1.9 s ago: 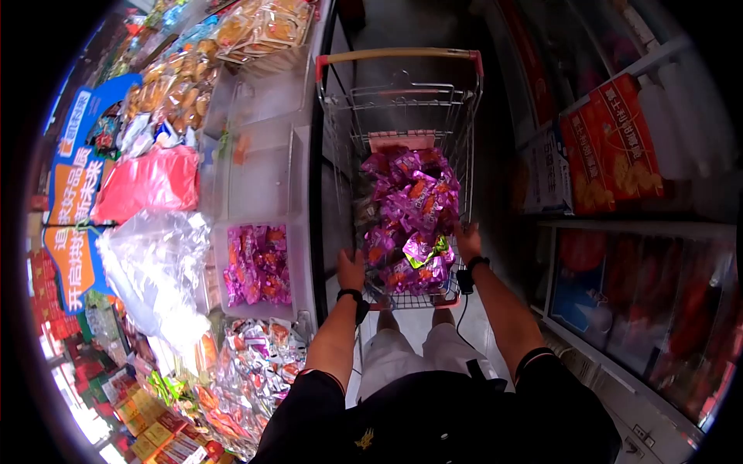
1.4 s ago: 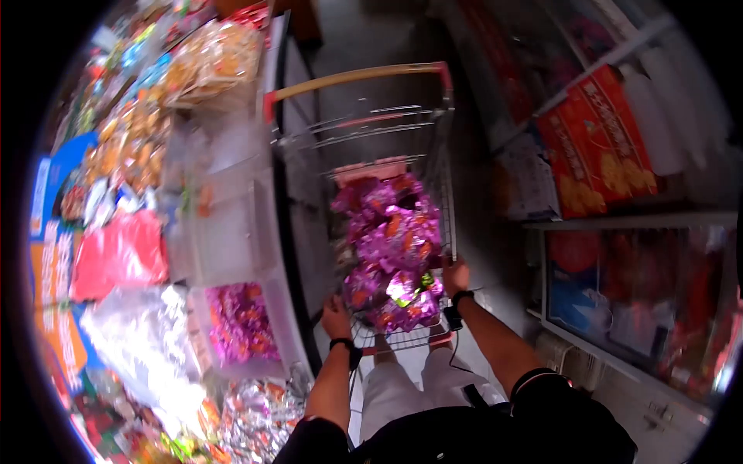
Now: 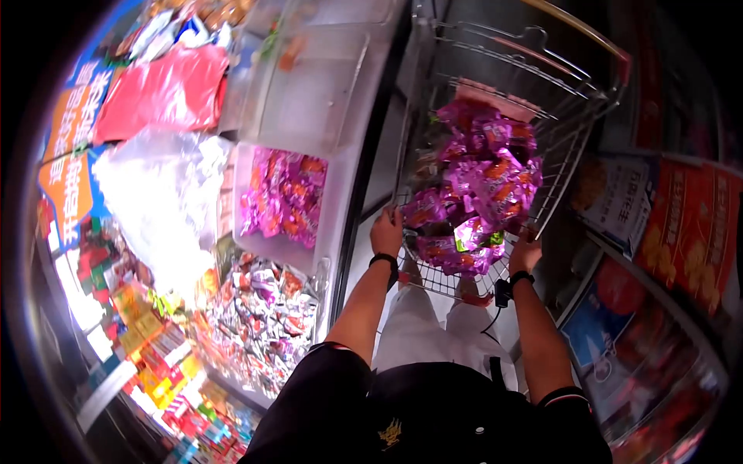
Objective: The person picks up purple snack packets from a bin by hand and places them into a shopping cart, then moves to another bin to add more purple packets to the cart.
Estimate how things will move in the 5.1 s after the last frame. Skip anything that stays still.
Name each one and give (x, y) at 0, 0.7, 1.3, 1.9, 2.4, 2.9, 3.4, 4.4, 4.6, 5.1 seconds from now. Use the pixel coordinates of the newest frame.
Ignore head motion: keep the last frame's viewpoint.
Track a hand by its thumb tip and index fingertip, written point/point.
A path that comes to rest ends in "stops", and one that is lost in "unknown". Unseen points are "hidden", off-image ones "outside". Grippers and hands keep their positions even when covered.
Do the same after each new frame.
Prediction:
wire shopping cart: (488, 157) (488, 139) (495, 138) (488, 143) stops
left hand: (398, 211)/(393, 210) (395, 210)/(390, 209) (394, 223)/(378, 209) unknown
right hand: (526, 230)/(528, 228) (525, 231)/(531, 229) (536, 238)/(552, 234) unknown

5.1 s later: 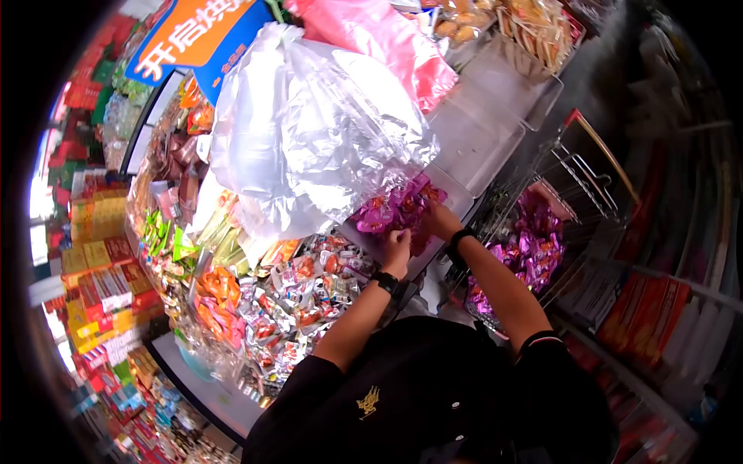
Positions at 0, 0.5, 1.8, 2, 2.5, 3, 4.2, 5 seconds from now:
purple snack packet: (416, 223) (480, 265) hidden hidden hidden hidden hidden hidden
left hand: (407, 231)/(407, 232) (467, 258)/(465, 254) (462, 296)/(460, 294) (455, 271)/(455, 269) (380, 218)/(384, 216) (400, 232)/(390, 224) (516, 289)/(517, 280) (403, 238)/(403, 234)
right hand: (420, 213)/(419, 205) (501, 268)/(505, 256) (534, 309)/(535, 296) (519, 297)/(522, 286) (439, 241)/(438, 234) (402, 210)/(400, 199) (554, 307)/(551, 306) (487, 255)/(485, 245)

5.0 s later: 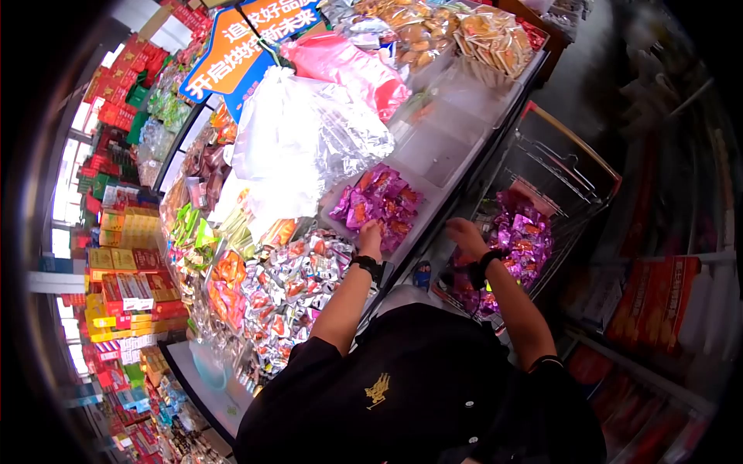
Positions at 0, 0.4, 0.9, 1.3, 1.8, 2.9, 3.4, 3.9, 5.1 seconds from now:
purple snack packet: hidden hidden (377, 211) (379, 218) (457, 259) hidden hidden hidden hidden
purple snack packet: hidden hidden hidden hidden hidden hidden hidden (373, 217) (483, 276)
left hand: (377, 224)/(378, 222) (365, 221)/(370, 222) (360, 216)/(368, 215) (379, 231)/(379, 228) (443, 263)/(446, 261) (421, 262)/(426, 259) (384, 233)/(385, 227) (358, 212)/(349, 212) (465, 272)/(469, 271)
right hand: (449, 232)/(448, 225) (382, 207)/(381, 201) (386, 183)/(395, 182) (385, 203)/(387, 199) (475, 260)/(478, 258) (515, 287)/(515, 282) (475, 260)/(476, 255) (387, 212)/(386, 207) (503, 279)/(506, 275)

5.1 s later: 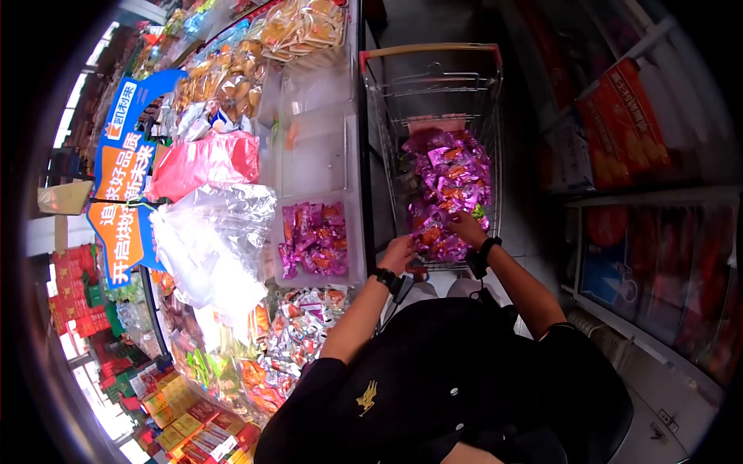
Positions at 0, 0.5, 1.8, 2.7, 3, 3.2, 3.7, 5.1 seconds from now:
purple snack packet: hidden hidden (300, 226) (360, 228) (436, 224) hidden hidden hidden
left hand: (414, 242)/(418, 238) (428, 235)/(428, 229) (301, 239)/(306, 238) (358, 251)/(351, 245) (424, 243)/(419, 233) (435, 222)/(425, 211) (407, 260)/(405, 251) (315, 258)/(323, 257)
right hand: (448, 225)/(450, 218) (494, 221)/(493, 213) (295, 216)/(294, 210) (373, 218)/(374, 216) (455, 219)/(453, 213) (484, 210)/(481, 194) (486, 230)/(486, 231) (316, 257)/(315, 254)

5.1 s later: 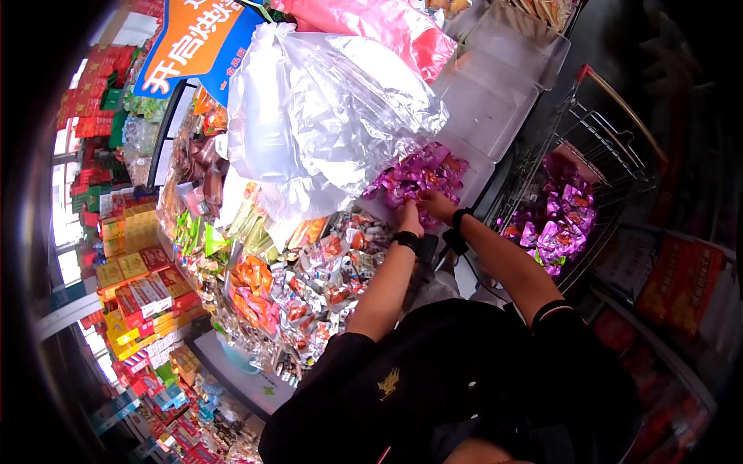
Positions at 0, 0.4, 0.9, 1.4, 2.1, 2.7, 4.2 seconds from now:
purple snack packet: (414, 198) (415, 200) (487, 211) (557, 282) hidden hidden hidden
left hand: (410, 199)/(416, 202) (419, 204)/(414, 201) (474, 212)/(471, 203) (548, 286)/(546, 280) (539, 263)/(541, 249) (465, 244)/(465, 238) (423, 197)/(419, 197)
right hand: (419, 202)/(416, 196) (415, 203)/(414, 197) (502, 212)/(503, 206) (575, 283)/(573, 272) (596, 281)/(597, 274) (544, 251)/(542, 241) (434, 203)/(436, 191)

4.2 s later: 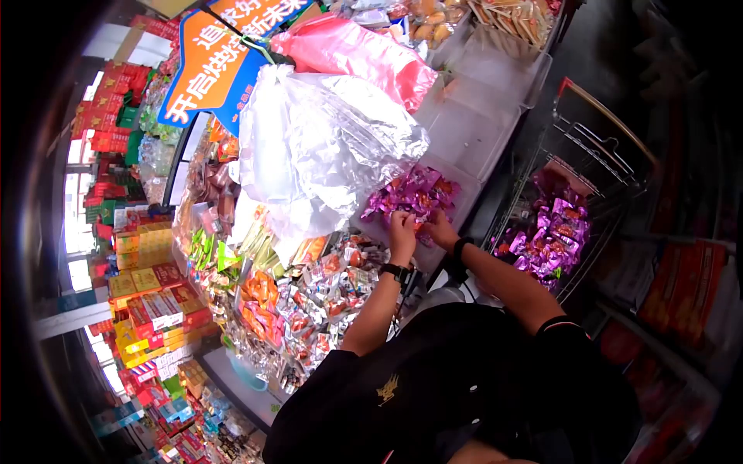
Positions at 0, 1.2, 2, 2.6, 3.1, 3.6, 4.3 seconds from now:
purple snack packet: hidden hidden hidden hidden (420, 220) (412, 221) (522, 273)
left hand: (412, 217)/(409, 217) (510, 271)/(512, 267) (420, 231)/(423, 227) (412, 214)/(411, 209) (418, 220)/(416, 223) (414, 223)/(416, 220) (505, 274)/(508, 273)
right hand: (424, 222)/(425, 211) (570, 272)/(567, 270) (462, 230)/(460, 224) (429, 224)/(428, 219) (424, 230)/(422, 221) (420, 234)/(418, 223) (542, 264)/(539, 264)

